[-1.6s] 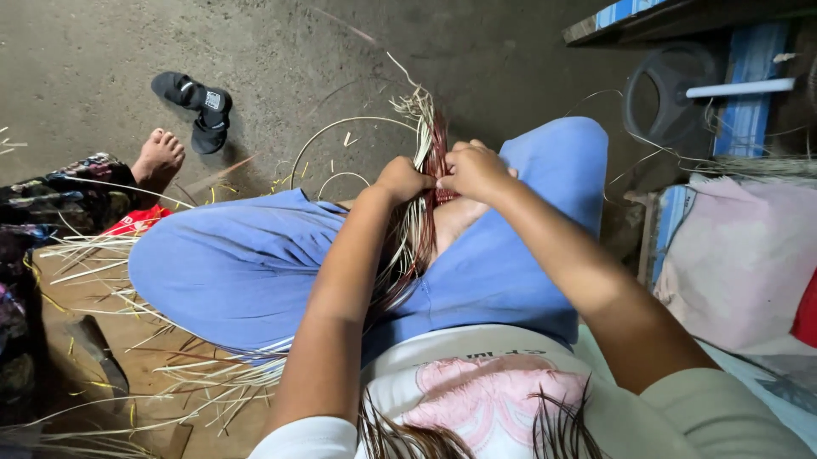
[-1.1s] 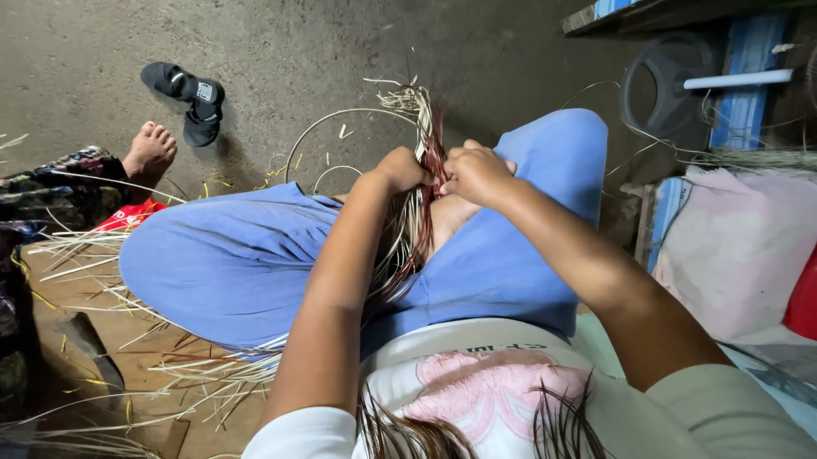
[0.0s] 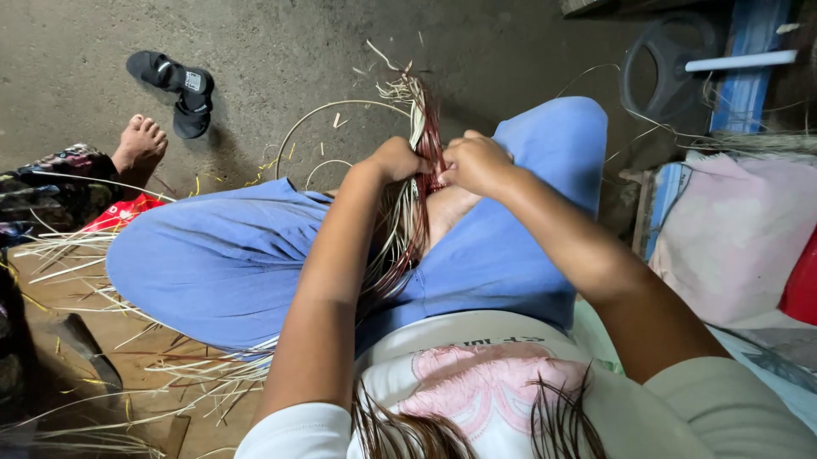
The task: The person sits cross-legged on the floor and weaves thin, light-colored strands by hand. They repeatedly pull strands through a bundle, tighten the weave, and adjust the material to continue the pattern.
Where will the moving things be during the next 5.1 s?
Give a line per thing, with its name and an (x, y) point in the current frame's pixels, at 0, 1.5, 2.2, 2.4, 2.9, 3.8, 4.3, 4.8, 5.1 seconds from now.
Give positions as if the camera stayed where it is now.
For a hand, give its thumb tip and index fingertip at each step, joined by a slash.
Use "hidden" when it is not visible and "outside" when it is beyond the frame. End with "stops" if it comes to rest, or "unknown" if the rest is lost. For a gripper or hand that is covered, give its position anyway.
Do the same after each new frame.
left hand: (434, 169)/(420, 163) (430, 174)/(421, 165) (430, 167)/(422, 161) (432, 173)/(427, 163) (429, 169)/(427, 160) (436, 168)/(427, 161) (435, 158)/(429, 154) (439, 114)/(439, 103) (440, 92)/(434, 78)
right hand: (444, 182)/(452, 172) (439, 133)/(445, 130) (447, 176)/(450, 170) (439, 136)/(445, 131) (449, 150)/(452, 146) (432, 90)/(431, 89) (444, 152)/(448, 145) (433, 138)/(449, 113) (430, 125)/(450, 99)

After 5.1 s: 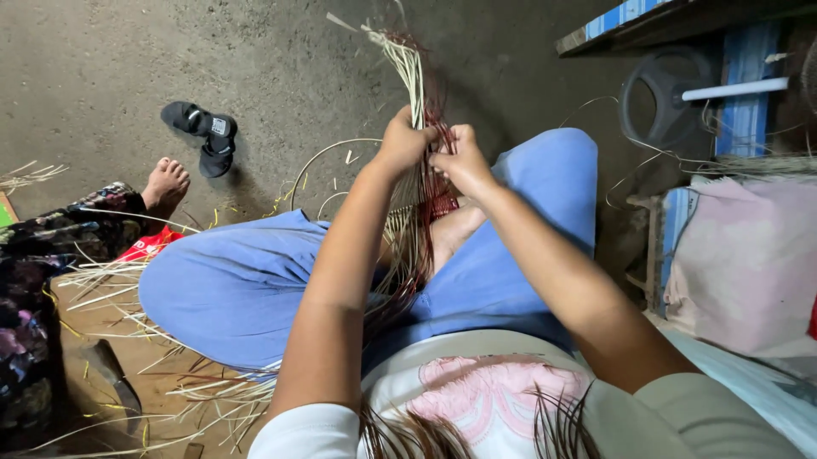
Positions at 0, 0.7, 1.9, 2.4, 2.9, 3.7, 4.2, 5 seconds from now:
cream and red woven strand bundle: (416, 212) (416, 220) (400, 227) (409, 235) (410, 240) (407, 191) (410, 214) (395, 218)
left hand: (437, 130)/(432, 117) (413, 113)/(431, 99) (370, 50)/(357, 37) (359, 52)/(313, 21) (445, 178)/(448, 171) (421, 211)/(432, 194) (394, 186)/(398, 181) (452, 222)/(451, 203)
right hand: (429, 159)/(447, 135) (454, 145)/(433, 143) (425, 69)/(407, 68) (415, 65)/(391, 48) (342, 405)/(322, 385) (444, 189)/(448, 188) (450, 197)/(446, 195) (464, 143)/(468, 133)

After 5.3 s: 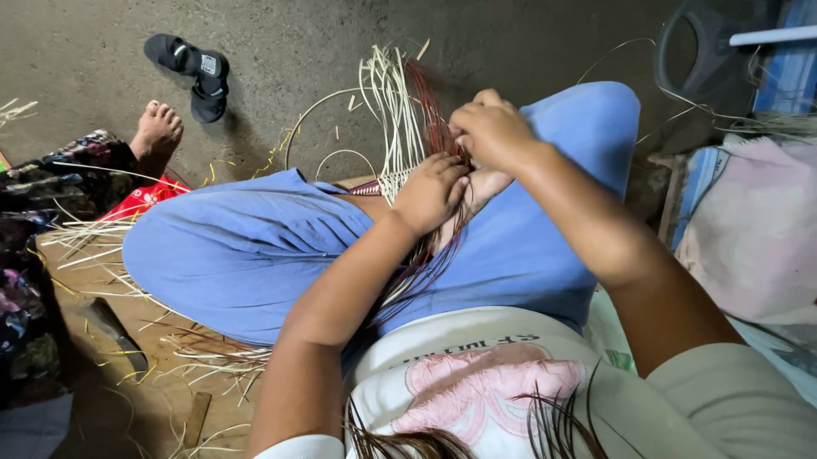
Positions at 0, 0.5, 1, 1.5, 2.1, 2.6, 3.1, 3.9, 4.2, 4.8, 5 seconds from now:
cream and red woven strand bundle: (405, 179) (404, 176) (402, 177) (432, 178) (418, 176) (434, 173) (433, 192) (426, 199) (431, 197) (429, 204) (427, 209)
left hand: (468, 179)/(467, 171) (465, 187)/(464, 171) (465, 186)/(464, 171) (445, 165)/(444, 160) (396, 157)/(380, 142) (426, 147)/(433, 128) (449, 142)/(458, 132) (449, 151)/(448, 145) (448, 142)/(449, 132) (491, 117)/(490, 130) (521, 107)/(540, 112)
right hand: (463, 142)/(462, 134) (465, 148)/(472, 144) (468, 144)/(474, 145) (469, 150)/(466, 149) (457, 172)/(460, 160) (466, 144)/(464, 141) (464, 145)/(473, 146) (435, 121)/(428, 123) (428, 112)/(416, 114) (481, 142)/(478, 145) (477, 149)/(471, 153)

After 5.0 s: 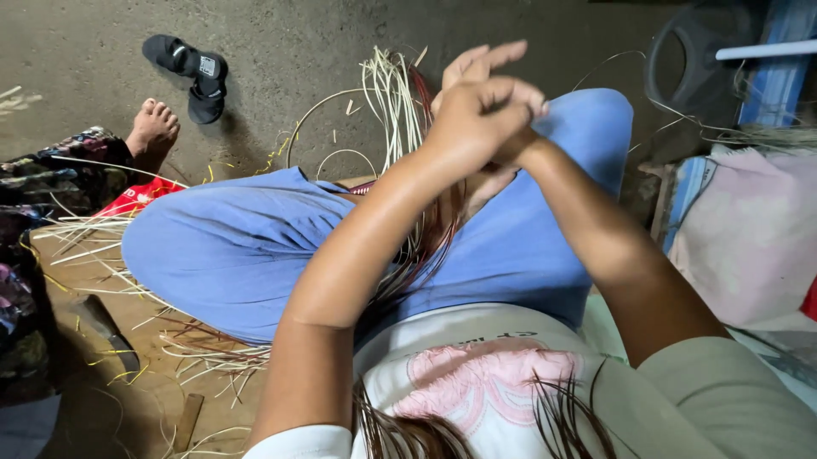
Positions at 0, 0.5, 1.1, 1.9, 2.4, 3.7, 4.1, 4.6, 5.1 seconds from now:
cream and red woven strand bundle: (428, 208) (434, 195) (433, 193) (405, 155) (436, 197) (436, 198) (401, 156) (436, 194) (440, 195)
left hand: (521, 108)/(539, 113) (446, 147)/(459, 133) (451, 150)/(449, 143) (559, 104)/(568, 111) (450, 155)/(448, 147) (455, 150)/(449, 150) (545, 116)/(552, 121) (448, 152)/(447, 145) (456, 149)/(451, 145)
right hand: (475, 151)/(470, 155) (465, 150)/(475, 137) (462, 153)/(457, 147) (477, 139)/(476, 145) (464, 148)/(474, 135) (465, 149)/(463, 148) (477, 151)/(470, 146) (463, 144)/(466, 134) (467, 144)/(460, 144)

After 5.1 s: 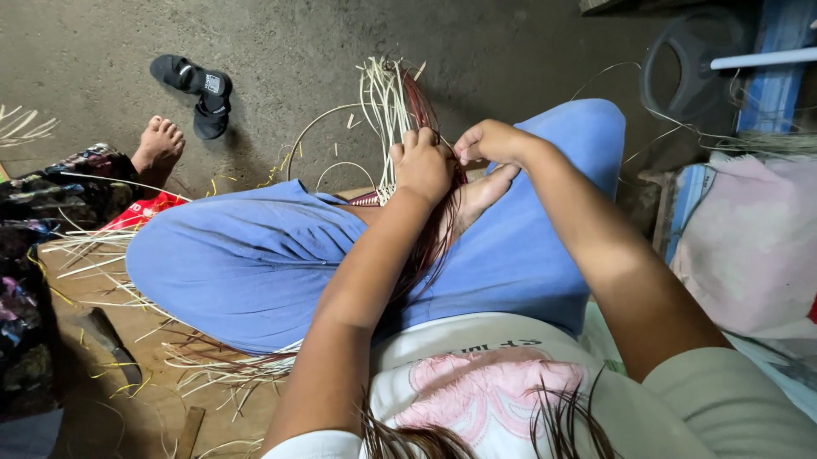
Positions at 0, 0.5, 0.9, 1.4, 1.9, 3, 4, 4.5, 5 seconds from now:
cream and red woven strand bundle: (437, 208) (401, 172) (426, 190) (432, 207) (434, 209) (426, 200) (427, 188) stops
left hand: (452, 163)/(447, 159) (512, 153)/(520, 145) (429, 133)/(430, 122) (449, 161)/(441, 157) (441, 157)/(444, 156) (439, 147)/(432, 144) (425, 188)/(422, 184) stops
right hand: (462, 158)/(456, 158) (472, 158)/(461, 149) (455, 155)/(458, 151) (455, 153)/(453, 150) (457, 156)/(454, 157) (452, 146)/(455, 150) (458, 143)/(455, 140) (458, 161)/(457, 159) (467, 165)/(463, 163)

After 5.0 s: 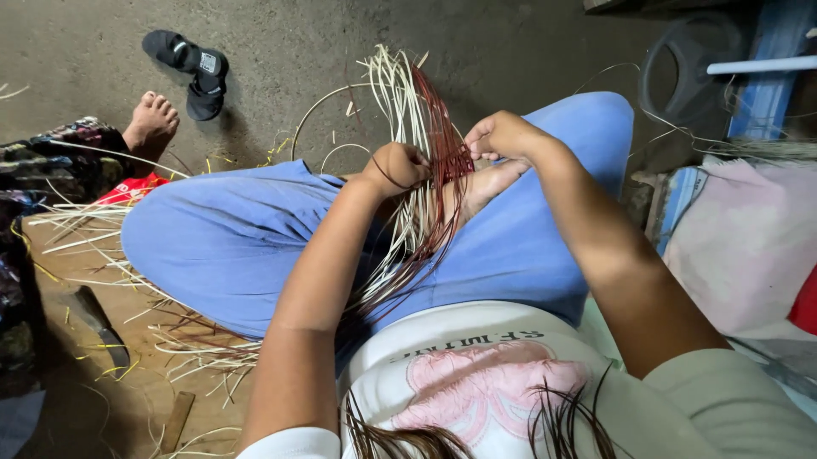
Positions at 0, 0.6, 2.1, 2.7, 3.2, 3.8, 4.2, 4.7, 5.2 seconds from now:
cream and red woven strand bundle: (433, 171) (431, 173) (425, 169) (423, 174) (416, 184) (416, 181) (413, 180) (424, 169) (424, 176)
left hand: (427, 171)/(426, 170) (419, 173)/(414, 169) (384, 176)/(381, 171) (344, 177)/(339, 177) (202, 103)/(197, 92) (355, 156)/(356, 160) (358, 156)/(361, 164) (338, 178)/(332, 177) (225, 177)/(226, 149)
right hand: (472, 150)/(468, 148) (470, 146)/(465, 142) (462, 149)/(460, 142) (429, 103)/(426, 99) (373, 151)/(376, 158) (383, 152)/(386, 160) (382, 151)/(387, 160) (465, 133)/(461, 127) (458, 145)/(456, 138)

